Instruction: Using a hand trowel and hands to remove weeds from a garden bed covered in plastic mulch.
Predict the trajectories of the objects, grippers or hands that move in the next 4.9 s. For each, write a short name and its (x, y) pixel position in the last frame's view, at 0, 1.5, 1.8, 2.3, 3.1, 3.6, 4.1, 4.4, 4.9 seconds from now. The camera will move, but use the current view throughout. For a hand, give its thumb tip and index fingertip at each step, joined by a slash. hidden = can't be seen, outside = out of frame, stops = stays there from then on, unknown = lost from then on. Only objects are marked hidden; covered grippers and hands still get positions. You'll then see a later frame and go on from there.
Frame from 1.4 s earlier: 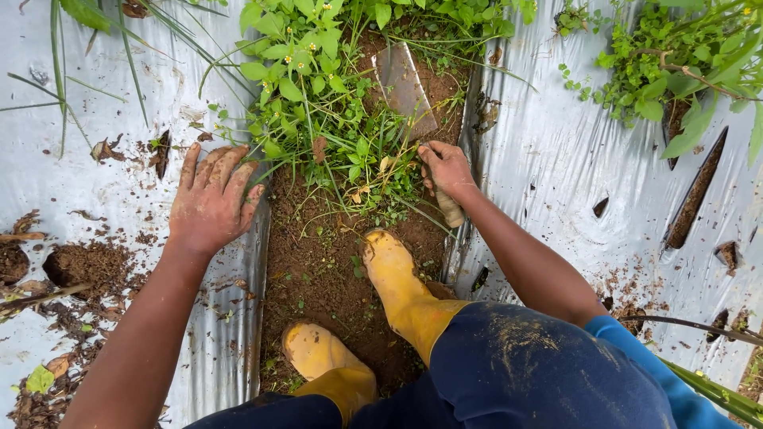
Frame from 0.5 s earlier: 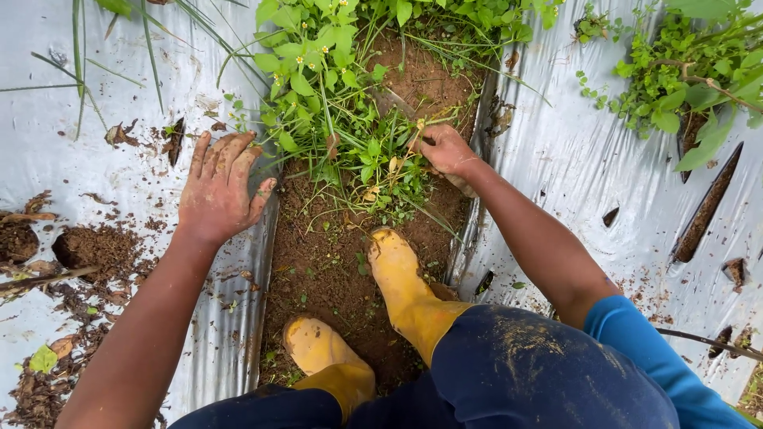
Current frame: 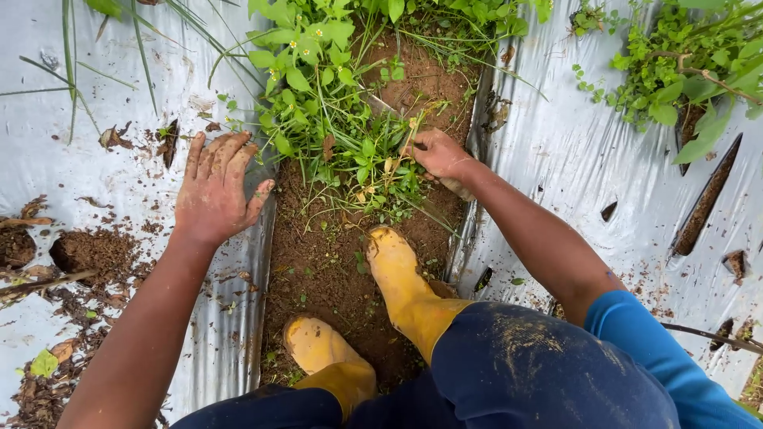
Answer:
flat-bladed hand trowel: (408, 131) (427, 154) (441, 180) (438, 146) (426, 134) (413, 125) (401, 138) (402, 132) (405, 137)
bunch of green weeds: (360, 158) (356, 165) (349, 171) (356, 162) stops
left hand: (272, 177)/(254, 145) (271, 176)/(252, 144) (269, 176)/(249, 142) (270, 174)/(247, 142) (267, 173)/(244, 141) (257, 165)/(246, 143) stops
right hand: (407, 146)/(406, 155) (448, 187)/(451, 168) (470, 213)/(468, 193) (436, 170)/(436, 165) (433, 156)/(439, 149) (413, 153)/(422, 152) (403, 157)/(409, 153) (396, 148)/(406, 163) (398, 148)/(401, 158)

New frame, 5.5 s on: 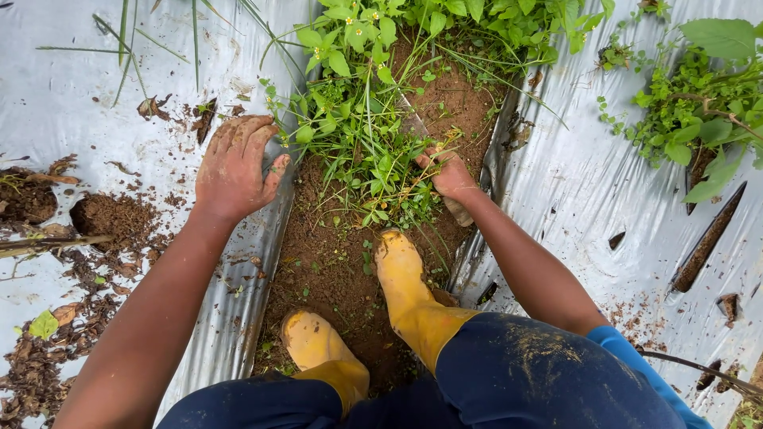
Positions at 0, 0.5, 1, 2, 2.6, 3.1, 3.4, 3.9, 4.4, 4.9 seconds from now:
flat-bladed hand trowel: (424, 144) (425, 145) (424, 144) (423, 123) (423, 138) (422, 152) (431, 144) (428, 151) (419, 152) (419, 151)
right hand: (419, 157)/(417, 162) (420, 160)/(418, 164) (420, 158)/(418, 162) (419, 131)/(418, 145) (417, 147)/(421, 162) (413, 178)/(410, 169) (428, 164)/(432, 156) (423, 166)/(428, 162) (411, 165)/(417, 178) (408, 171)/(414, 177)

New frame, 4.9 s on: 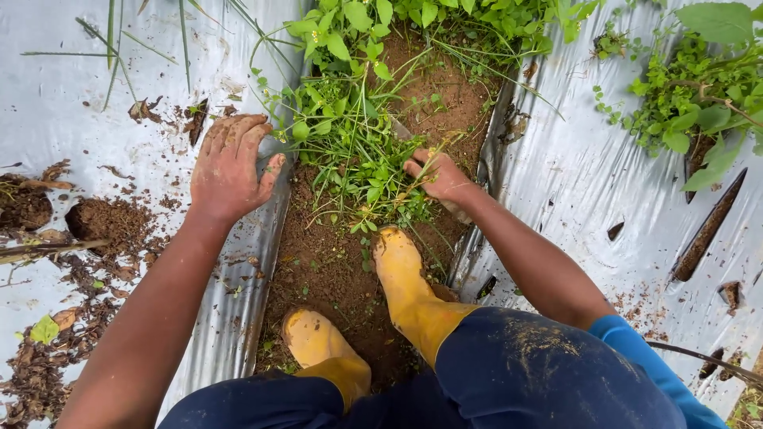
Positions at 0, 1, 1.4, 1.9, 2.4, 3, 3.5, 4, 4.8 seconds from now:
flat-bladed hand trowel: (412, 148) (446, 167) (449, 190) (467, 179) (477, 180) (474, 163) (457, 146) (423, 167) (401, 180)
bunch of green weeds: (364, 162) (364, 162) (364, 162) (374, 153) (377, 143) (368, 150) (363, 169) (344, 188) (341, 195)
left hand: (280, 153)/(267, 128) (282, 154)/(267, 129) (320, 185)/(298, 147) (406, 214)/(406, 156) (370, 129)/(372, 114) (409, 167)/(372, 116) (382, 188)/(358, 174) (350, 223)/(336, 199) (341, 226)/(331, 197)
right hand: (402, 168)/(409, 174) (449, 184)/(443, 192) (448, 209)/(455, 206) (464, 199)/(461, 206) (470, 201)/(472, 210) (466, 189)/(465, 187) (456, 162)/(449, 169) (430, 180)/(429, 182) (409, 189)/(416, 181)

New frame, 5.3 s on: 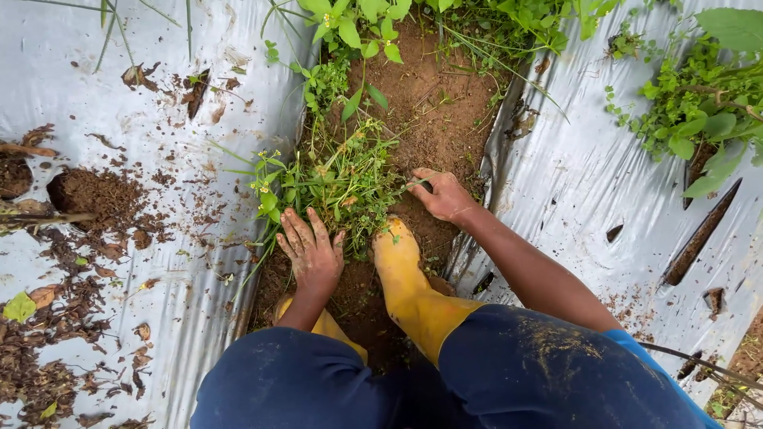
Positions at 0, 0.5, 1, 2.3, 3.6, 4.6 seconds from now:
flat-bladed hand trowel: (401, 179) (403, 191) (445, 169) (384, 206) (408, 166) (353, 178)
bunch of green weeds: (335, 185) (340, 185) (353, 161) hidden hidden hidden
left hand: (342, 233)/(311, 210) (375, 226)/(292, 189) (377, 198)/(325, 160) (239, 359)/(234, 338) (198, 397)/(193, 374) (229, 143)/(216, 109)
right hand: (410, 185)/(413, 176) (415, 203)/(418, 192) (444, 191)/(449, 184) (403, 208)/(411, 196) (421, 169)/(429, 167) (363, 184)/(364, 201)

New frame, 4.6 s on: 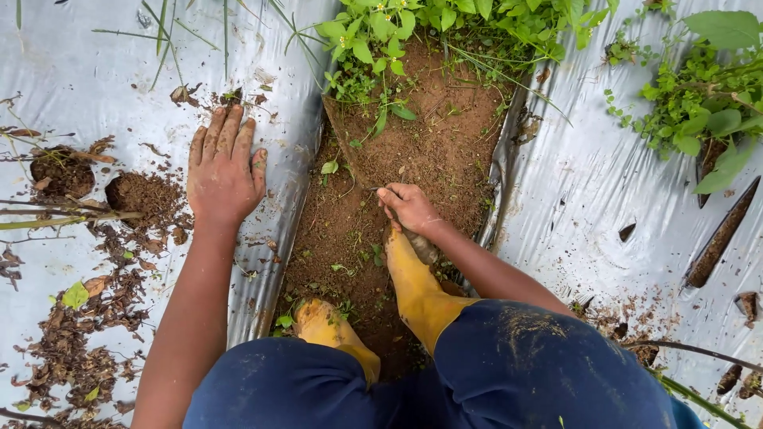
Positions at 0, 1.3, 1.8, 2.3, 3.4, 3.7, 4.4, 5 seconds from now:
flat-bladed hand trowel: (371, 184) (390, 188) (384, 201) (387, 187) (405, 164) (396, 170) (390, 159) (384, 157)
right hand: (380, 189)/(381, 206) (401, 191)/(404, 209) (398, 201)/(401, 217) (403, 190)/(405, 207) (420, 169)/(429, 186) (408, 175)/(419, 192) (399, 163)/(401, 180) (392, 160)/(390, 180)

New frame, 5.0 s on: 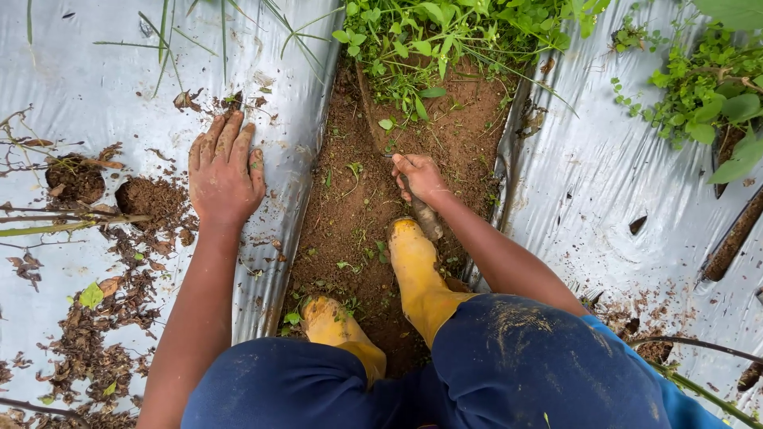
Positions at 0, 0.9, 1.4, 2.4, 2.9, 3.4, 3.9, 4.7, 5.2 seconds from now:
flat-bladed hand trowel: (387, 151) (395, 138) (385, 136) (377, 132) (380, 131) (384, 145) (405, 148) (398, 169) (404, 169)
right hand: (395, 155)/(393, 174) (407, 141)/(410, 159) (398, 140)/(400, 157) (383, 139)/(389, 158) (391, 138)/(398, 157) (396, 149)/(404, 163) (415, 158)/(415, 176) (406, 190)/(421, 178) (410, 193)/(422, 188)

